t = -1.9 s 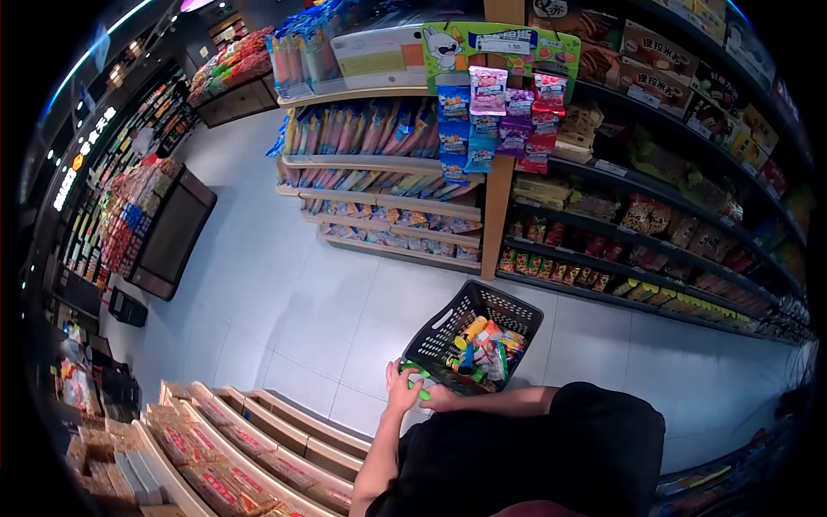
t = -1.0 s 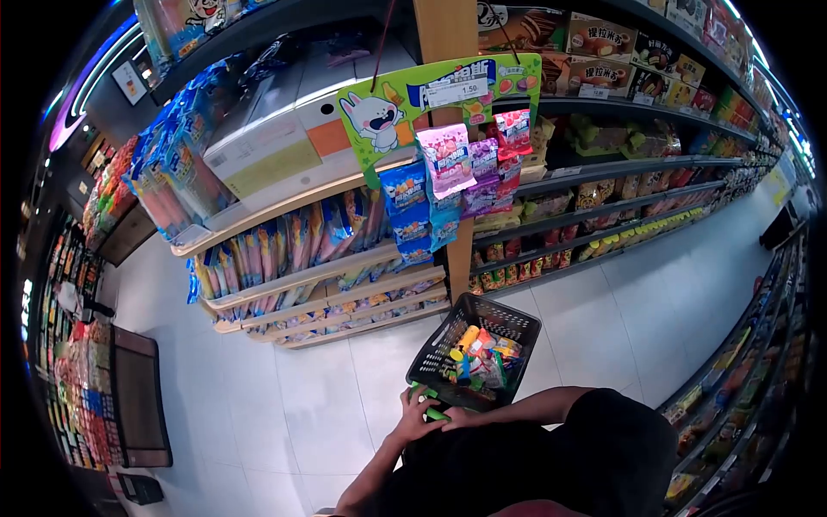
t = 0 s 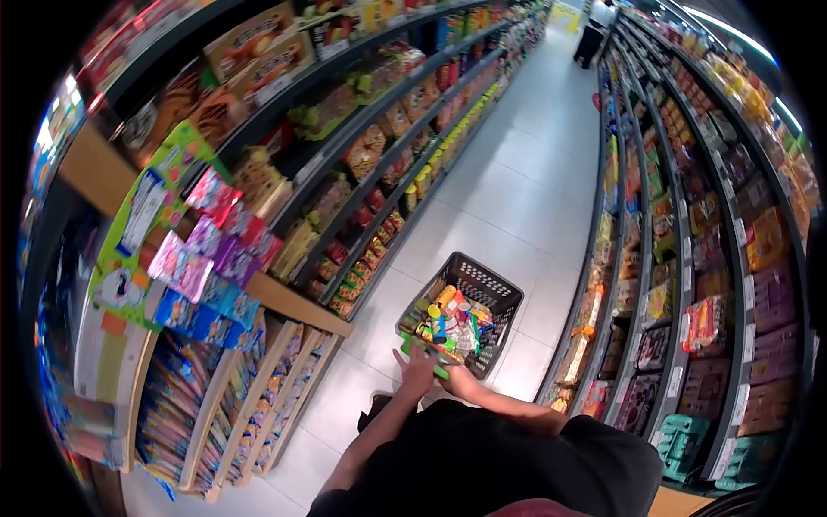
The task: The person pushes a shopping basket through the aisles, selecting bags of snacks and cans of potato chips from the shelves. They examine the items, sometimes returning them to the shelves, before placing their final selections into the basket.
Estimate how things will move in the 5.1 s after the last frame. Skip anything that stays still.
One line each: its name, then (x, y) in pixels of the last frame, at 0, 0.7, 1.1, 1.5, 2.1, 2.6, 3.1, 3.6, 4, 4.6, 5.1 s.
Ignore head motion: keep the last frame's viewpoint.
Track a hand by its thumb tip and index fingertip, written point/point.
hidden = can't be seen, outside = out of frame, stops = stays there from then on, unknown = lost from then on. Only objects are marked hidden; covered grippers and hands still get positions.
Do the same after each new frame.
black shopping basket with green handle: (460, 314) (519, 235) (521, 227) (528, 184) (530, 157) (538, 127) (549, 103) (559, 84) (562, 76) (563, 69) (560, 56)
left hand: (435, 370)/(435, 359) (506, 285)/(491, 282) (507, 290)/(502, 289) (512, 238)/(507, 237) (513, 198)/(508, 200) (520, 143)/(516, 146) (535, 125)/(531, 127) (544, 94)/(542, 95) (550, 80)/(548, 83) (558, 79)/(555, 81) (560, 63)/(557, 64)
right hand: (437, 377)/(440, 374) (512, 282)/(517, 285) (521, 295)/(524, 295) (529, 240)/(531, 239) (524, 194)/(526, 198) (525, 144)/(530, 149) (543, 121)/(545, 124) (553, 95)/(554, 97) (557, 83)/(557, 85) (564, 78)/(565, 81) (564, 64)/(565, 66)

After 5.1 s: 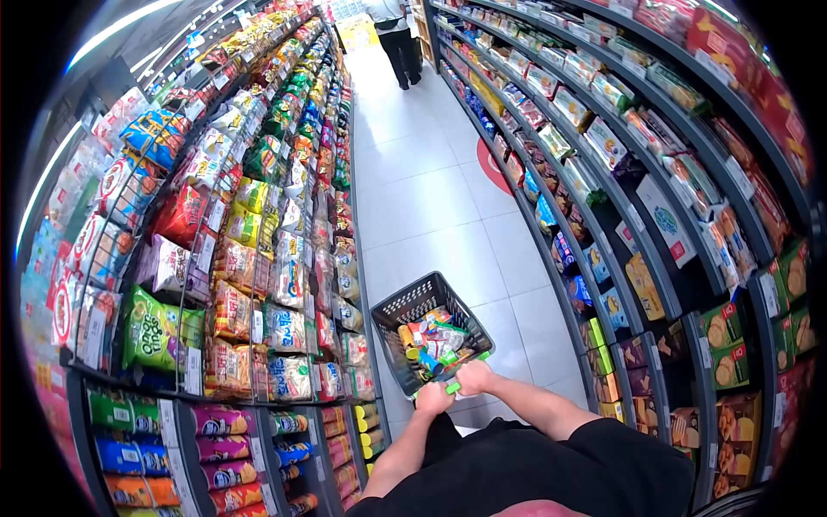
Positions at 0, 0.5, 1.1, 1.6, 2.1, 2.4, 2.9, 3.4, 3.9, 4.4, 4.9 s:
black shopping basket with green handle: (432, 332) (404, 260) (431, 209) (458, 176) (463, 176) (467, 212) (461, 283) (492, 382) (544, 460) (550, 492) outside
left hand: (452, 392)/(446, 392) (396, 317)/(393, 313) (383, 261)/(383, 256) (413, 209)/(415, 206) (417, 201)/(418, 202) (414, 203)/(419, 205) (435, 234)/(448, 236) (481, 325)/(486, 325) (531, 416)/(536, 416) (543, 419)/(545, 420) (557, 510)/(560, 509)
right hand: (464, 387)/(469, 383) (406, 316)/(415, 315) (382, 267)/(390, 271) (409, 216)/(417, 220) (415, 196)/(422, 203) (407, 204)/(410, 212) (434, 236)/(431, 245) (473, 321)/(466, 331) (525, 417)/(518, 427) (528, 428)/(523, 433) outside

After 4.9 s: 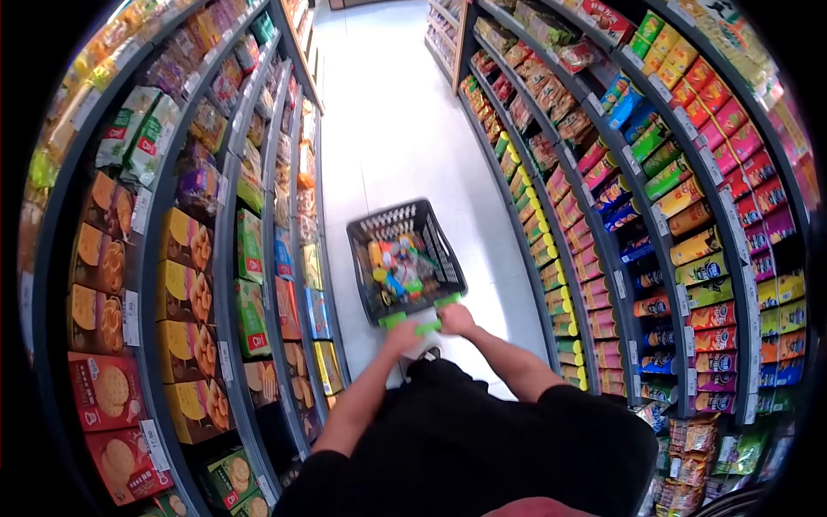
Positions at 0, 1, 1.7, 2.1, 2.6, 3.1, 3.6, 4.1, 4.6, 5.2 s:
black shopping basket with green handle: (406, 261) (365, 130) (369, 97) (372, 70) (371, 62) (379, 51) (409, 68) (418, 52) (421, 60) (429, 58)
left hand: (423, 336)/(417, 331) (358, 177)/(359, 175) (349, 143)/(350, 143) (357, 97)/(357, 97) (345, 81)/(344, 80) (350, 57)/(358, 50) (300, 68)/(301, 72) (346, 50)/(346, 55) (406, 42)/(405, 45) (451, 53)/(450, 58)
right hand: (441, 328)/(444, 321) (375, 175)/(380, 172) (363, 141)/(366, 143) (368, 98)/(374, 99) (351, 91)/(357, 95) (349, 65)/(352, 69) (388, 54)/(386, 56) (431, 43)/(426, 46) (439, 50)/(433, 57) (418, 47)/(411, 56)

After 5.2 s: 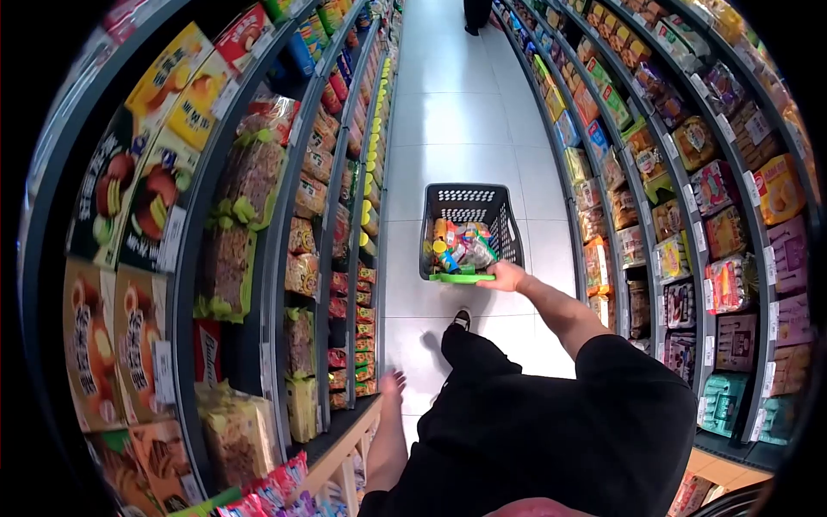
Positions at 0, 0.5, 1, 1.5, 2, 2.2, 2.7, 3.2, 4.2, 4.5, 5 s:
black shopping basket with green handle: (470, 233) (474, 175) (466, 126) (460, 98) (476, 74) (481, 64) (483, 60) (482, 68) (490, 126) (499, 145) (529, 179)
left hand: (391, 369)/(394, 368) (418, 286)/(420, 289) (427, 187)/(426, 189) (470, 127)/(464, 126) (470, 98)/(463, 101) (468, 89)/(467, 87) (469, 79)/(472, 76) (443, 83)/(455, 86) (465, 92)/(473, 99) (476, 107)/(489, 117) (502, 131)/(514, 140)
right hand: (480, 287)/(492, 280) (474, 214)/(488, 219) (476, 154)/(489, 161) (477, 124)/(481, 130) (472, 91)/(480, 99) (474, 82)/(481, 88) (478, 84)/(486, 85) (449, 81)/(463, 87) (462, 95)/(459, 103) (476, 107)/(472, 118) (500, 143)/(497, 156)

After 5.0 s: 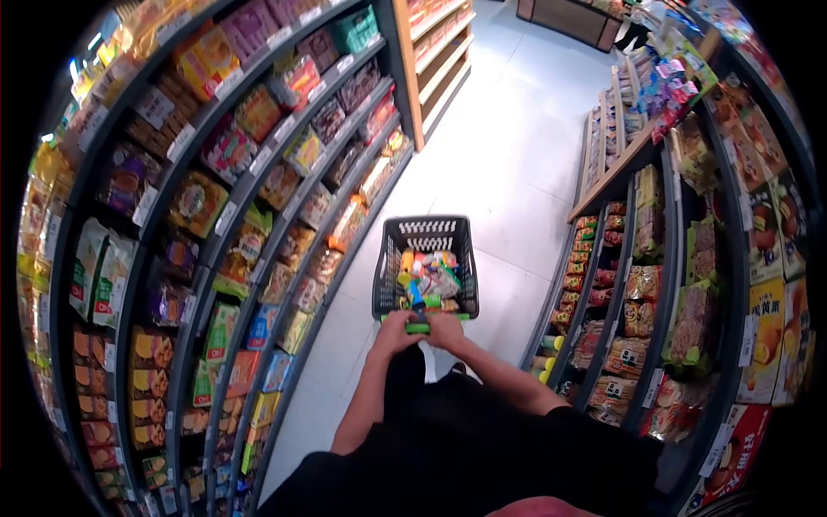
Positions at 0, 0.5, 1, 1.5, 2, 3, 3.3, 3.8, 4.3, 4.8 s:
black shopping basket with green handle: (425, 269) (404, 219) (415, 180) (447, 138) (474, 106) (522, 89) (545, 92) (551, 103) (522, 118) (474, 130)
left hand: (422, 336)/(415, 318) (399, 282)/(399, 264) (399, 235)/(402, 221) (422, 171)/(428, 165) (449, 135)/(454, 130) (486, 93)/(486, 94) (505, 91)/(508, 95) (507, 94)/(506, 97) (490, 86)/(490, 88) (487, 102)/(485, 103)
right hand: (420, 337)/(430, 325) (420, 273)/(426, 271) (415, 232)/(422, 233) (435, 177)/(441, 180) (464, 139)/(469, 141) (488, 95)/(492, 99) (508, 88)/(513, 91) (511, 85)/(513, 93) (489, 80)/(483, 85) (483, 92)/(475, 100)

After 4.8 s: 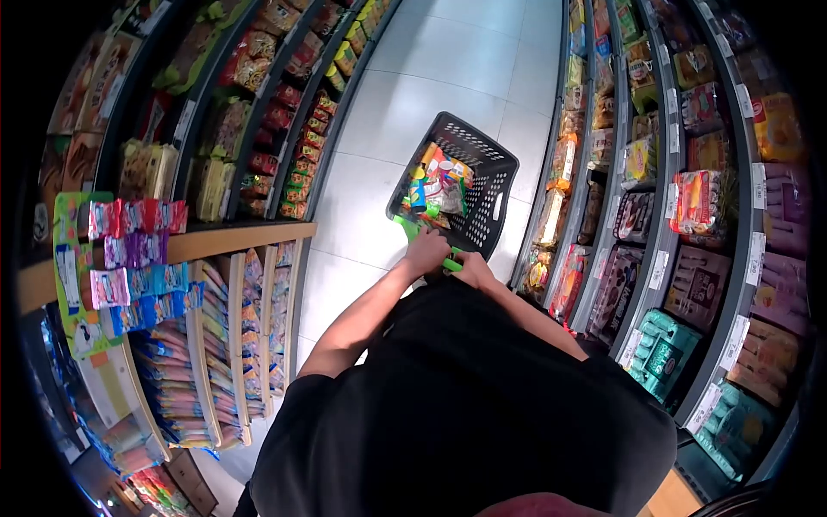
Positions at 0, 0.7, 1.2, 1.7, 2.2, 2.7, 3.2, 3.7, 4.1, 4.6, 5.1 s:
black shopping basket with green handle: (455, 184) (481, 152) (423, 131) (404, 119) (426, 107) (454, 80) (488, 46) (496, 8) outside outside outside
left hand: (438, 256)/(439, 257) (453, 201)/(453, 198) (388, 184)/(391, 180) (377, 169)/(376, 165) (401, 150)/(403, 145) (430, 123)/(434, 116) (458, 106)/(459, 103) (477, 54)/(473, 55) outside outside outside
right hand: (446, 271)/(455, 262) (453, 220)/(459, 220) (403, 193)/(411, 188) (392, 177)/(398, 169) (416, 162)/(425, 160) (446, 140)/(457, 133) (480, 112)/(487, 112) (497, 56)/(503, 59) outside outside outside

